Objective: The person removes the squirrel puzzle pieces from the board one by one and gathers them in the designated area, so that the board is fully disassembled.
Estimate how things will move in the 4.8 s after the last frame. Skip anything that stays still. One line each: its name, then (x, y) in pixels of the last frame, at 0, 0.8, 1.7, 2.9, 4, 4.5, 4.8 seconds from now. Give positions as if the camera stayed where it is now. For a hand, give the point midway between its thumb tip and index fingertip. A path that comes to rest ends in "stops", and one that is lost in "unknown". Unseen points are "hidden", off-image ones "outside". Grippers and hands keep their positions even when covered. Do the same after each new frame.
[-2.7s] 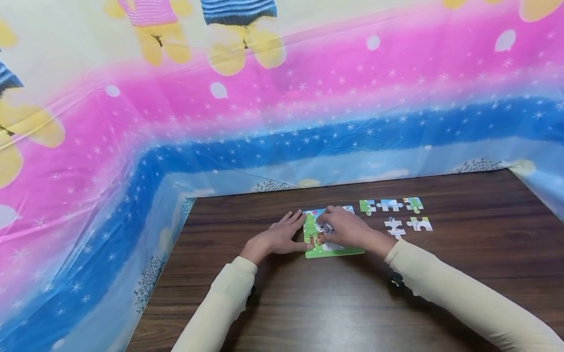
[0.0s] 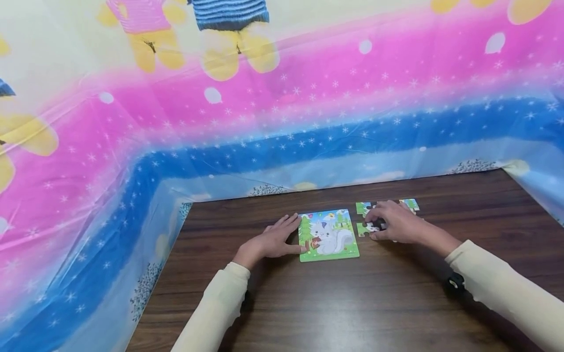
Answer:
green corner puzzle piece with white tail: (347, 244) (347, 244) (347, 244) (346, 241) (388, 235) (421, 240) (424, 244)
right hand: (357, 226) (335, 236) (334, 239) (335, 240) (376, 231) (406, 236) (409, 240)

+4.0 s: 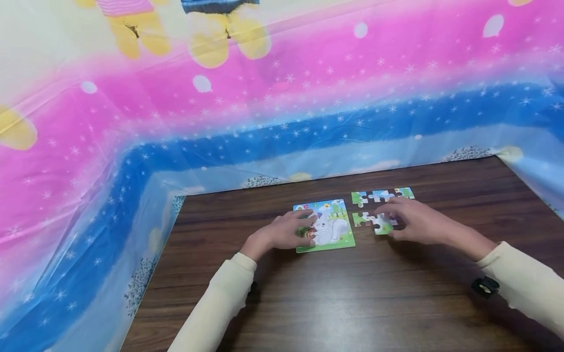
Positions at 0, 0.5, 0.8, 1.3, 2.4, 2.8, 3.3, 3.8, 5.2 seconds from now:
green corner puzzle piece with white tail: (383, 225) (416, 229) (419, 233) stops
left hand: (309, 225) (296, 225) unknown
right hand: (371, 222) (401, 226) (404, 230) (395, 224) (315, 234) (314, 234) (314, 237) (315, 237) (321, 234)

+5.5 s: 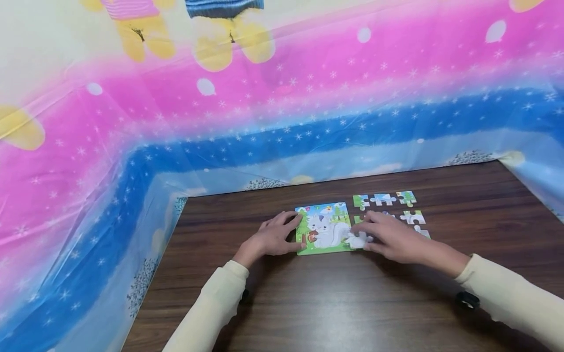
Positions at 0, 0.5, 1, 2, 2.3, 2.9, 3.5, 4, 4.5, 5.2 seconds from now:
white squirrel body puzzle piece: (356, 241) (392, 244) (393, 244) (396, 241) (396, 241) (396, 241) (396, 241) (396, 241) hidden hidden
green corner puzzle piece with acorn: (308, 241) (308, 241) (308, 241) (308, 241) (308, 241) (307, 240) (307, 240) (309, 239) (347, 242) (369, 242)
right hand: (347, 236) (379, 239) (382, 239) (313, 236) (302, 237) (302, 234) (303, 238) (305, 237) (339, 238) (359, 239)

